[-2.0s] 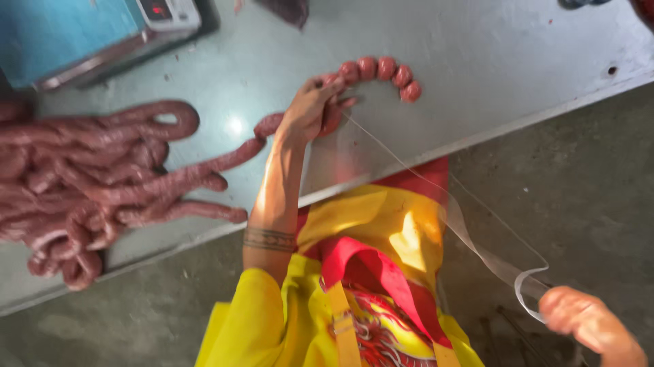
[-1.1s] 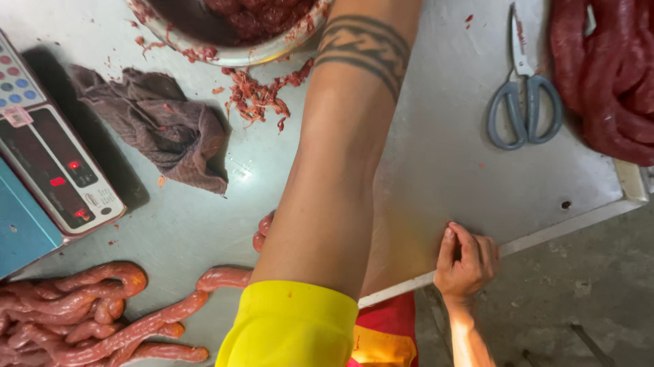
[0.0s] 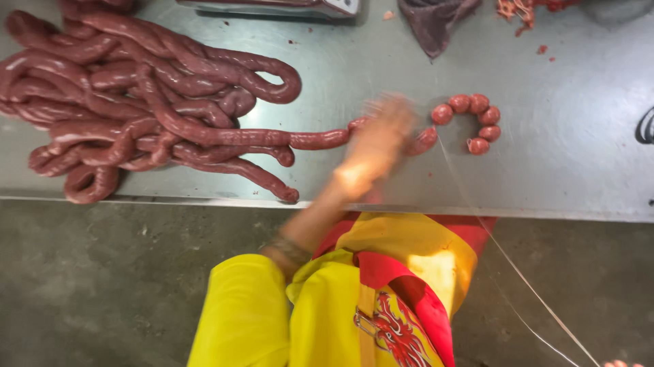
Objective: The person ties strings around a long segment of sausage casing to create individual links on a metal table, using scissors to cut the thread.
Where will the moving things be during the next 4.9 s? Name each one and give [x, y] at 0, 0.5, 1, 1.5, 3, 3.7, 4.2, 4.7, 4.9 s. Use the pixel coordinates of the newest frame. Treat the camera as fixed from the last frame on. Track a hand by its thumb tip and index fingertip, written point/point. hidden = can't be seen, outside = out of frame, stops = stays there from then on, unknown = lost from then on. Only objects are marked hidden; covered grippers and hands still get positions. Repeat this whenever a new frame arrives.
sausage strand with tied round links: [421, 142] [391, 126] [413, 153] [426, 85] [457, 103] [464, 115] [471, 122] [497, 117] [506, 117]
white string: [496, 243] [515, 175] [515, 175] [515, 175] [515, 175] [515, 175] [503, 205] [494, 228] [528, 267]
left hand: [385, 138]/[394, 110] [292, 141]/[282, 136] [320, 152]/[328, 125] [483, 121]/[495, 72] [265, 157]/[255, 145] [370, 157]/[366, 155] [386, 167]/[373, 152] [475, 131]/[491, 127] [477, 133]/[503, 123]
right hand: [550, 249]/[552, 246] [578, 274]/[584, 269] [517, 124]/[535, 106] [582, 136]/[604, 119] [580, 132]/[597, 123] [406, 134]/[421, 105] [520, 153]/[547, 138] [545, 326]/[555, 319] outside

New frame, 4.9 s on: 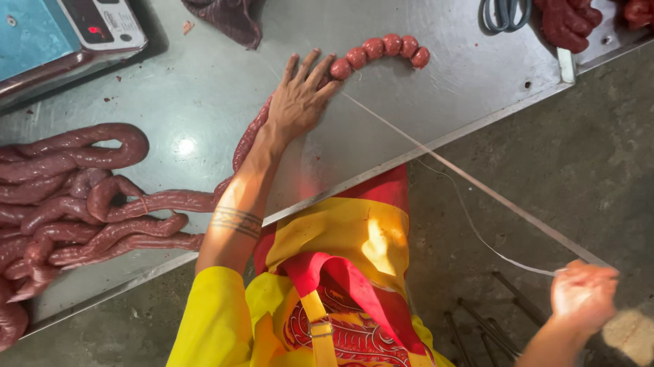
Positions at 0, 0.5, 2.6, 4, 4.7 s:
sausage strand with tied round links: [337, 70] [355, 63] [306, 102] [298, 96] [308, 108]
white string: [460, 173] [442, 116] [407, 101] [388, 190] [320, 179]
left hand: [326, 97]/[339, 77] [303, 98]/[304, 62] [288, 122]/[266, 89] [265, 123]/[255, 110] [248, 160]/[230, 146]
right hand: [532, 263]/[526, 254] [333, 101]/[332, 84] [337, 95]/[333, 87] [488, 258]/[482, 253] [386, 67]/[405, 30]

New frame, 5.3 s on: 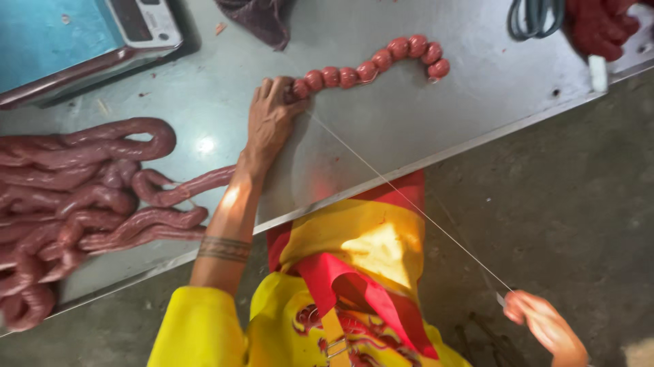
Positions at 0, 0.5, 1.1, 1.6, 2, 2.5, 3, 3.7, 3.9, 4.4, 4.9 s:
sausage strand with tied round links: [345, 77] [338, 79] [340, 73] [338, 69] [339, 69] [334, 83] [344, 89] [333, 67] [353, 58] [360, 75] [358, 84]
white string: [414, 206] [406, 110] [417, 211] [396, 193] [456, 136] [374, 168] [426, 192] [458, 225] [441, 172] [409, 129] [432, 221]
left hand: [303, 108]/[315, 98] [295, 125]/[271, 86] [286, 109]/[287, 92] [288, 120]/[296, 114] [280, 137]/[260, 95] [280, 128]/[268, 116] [286, 147]/[288, 128] [267, 95]/[270, 114] [278, 109]/[277, 116] [286, 133]/[287, 127] [279, 133]/[282, 129]
right hand: [518, 293]/[505, 288] [474, 94]/[498, 71] [539, 317]/[527, 315] [509, 295]/[509, 295] [611, 153]/[606, 135] [388, 225]/[379, 199] [536, 206]/[540, 193] [507, 246]/[498, 253] [584, 263]/[611, 249] [315, 145]/[305, 119] [556, 285]/[549, 294]

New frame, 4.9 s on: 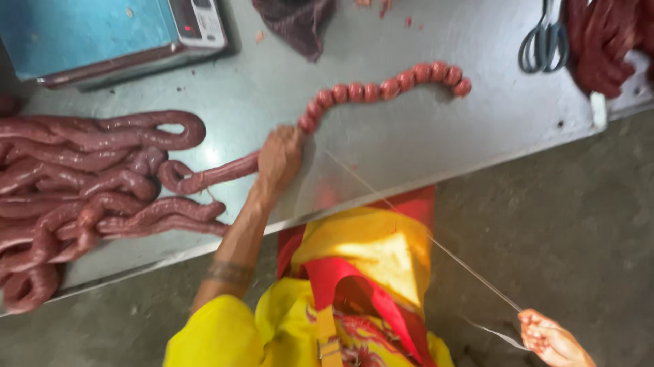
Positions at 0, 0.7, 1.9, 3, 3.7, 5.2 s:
short untied sausage piece: hidden hidden [208, 165] [222, 187] [222, 187] [307, 103]
white string: [424, 234] [397, 171] [356, 171] [356, 171] [356, 171] [393, 182]
grey-handled scissors: [545, 39] [545, 39] [517, 58] [531, 67] hidden [550, 43]
left hand: [292, 130]/[294, 126] [308, 134]/[289, 109] [289, 145]/[277, 131] [354, 112]/[351, 76] outside [357, 153]/[357, 156]
right hand: [538, 306]/[531, 314] [352, 227]/[345, 195] [493, 93]/[496, 92] [533, 89]/[559, 76] [394, 130]/[396, 121] [425, 200]/[415, 197]

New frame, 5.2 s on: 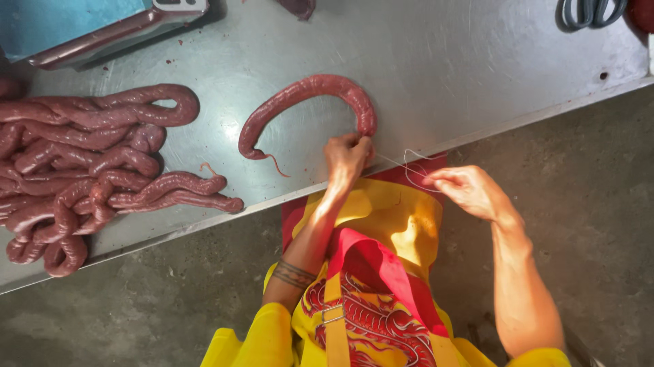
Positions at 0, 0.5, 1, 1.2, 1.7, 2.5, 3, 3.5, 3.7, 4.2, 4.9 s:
short untied sausage piece: [312, 86] [312, 88] [309, 77] [318, 83] [311, 92] [317, 102] [329, 102] [317, 107] [322, 123] [358, 123] [384, 102]
white string: [407, 165] [386, 160] [361, 165] [415, 147] [457, 194] hidden hidden hidden hidden [431, 135] [455, 140]
left hand: [364, 136]/[365, 139] [338, 153]/[341, 149] [349, 144]/[343, 137] [357, 144]/[355, 150] [277, 139]/[244, 127] [382, 137]/[393, 88] [413, 131]/[409, 100] [414, 118]/[398, 115] [394, 120]/[388, 116] [374, 145]/[363, 104] [366, 134]/[377, 125]
right hand: [437, 184]/[427, 180] [434, 188]/[427, 191] [383, 181]/[375, 182] [460, 157]/[452, 158] [556, 194]/[549, 176] [421, 111]/[421, 103] [420, 121]/[419, 123] [404, 125]/[404, 119] [410, 134]/[409, 130] [446, 108]/[445, 111] [456, 85]/[454, 90]

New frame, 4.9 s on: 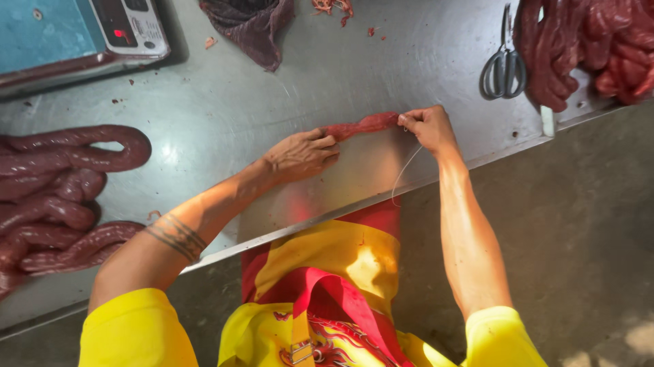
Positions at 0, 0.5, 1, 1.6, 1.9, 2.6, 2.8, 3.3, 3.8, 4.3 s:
short untied sausage piece: [337, 133] [318, 141] [322, 136] [329, 120] [330, 114] [327, 132] [329, 124] [323, 125] [312, 135] [297, 135]
white string: [404, 171] [412, 161] [425, 160] [429, 170] [437, 155] [449, 154] [452, 148] [452, 148] [452, 148] [465, 160]
left hand: [322, 165]/[332, 156] [306, 82]/[307, 64] outside [312, 153]/[326, 142] [318, 142]/[324, 131] [348, 41]/[350, 28] [329, 137]/[327, 107] [320, 138]/[316, 120] [381, 128]/[388, 107] [384, 120]/[394, 90]
right hand: [402, 118]/[400, 122] [404, 117]/[402, 116] [408, 113]/[409, 114] [409, 108]/[407, 109] [411, 105]/[410, 105] [416, 115]/[415, 115] [392, 118]/[401, 92] [340, 111]/[344, 77] [418, 122]/[440, 93] [542, 254]/[557, 243]

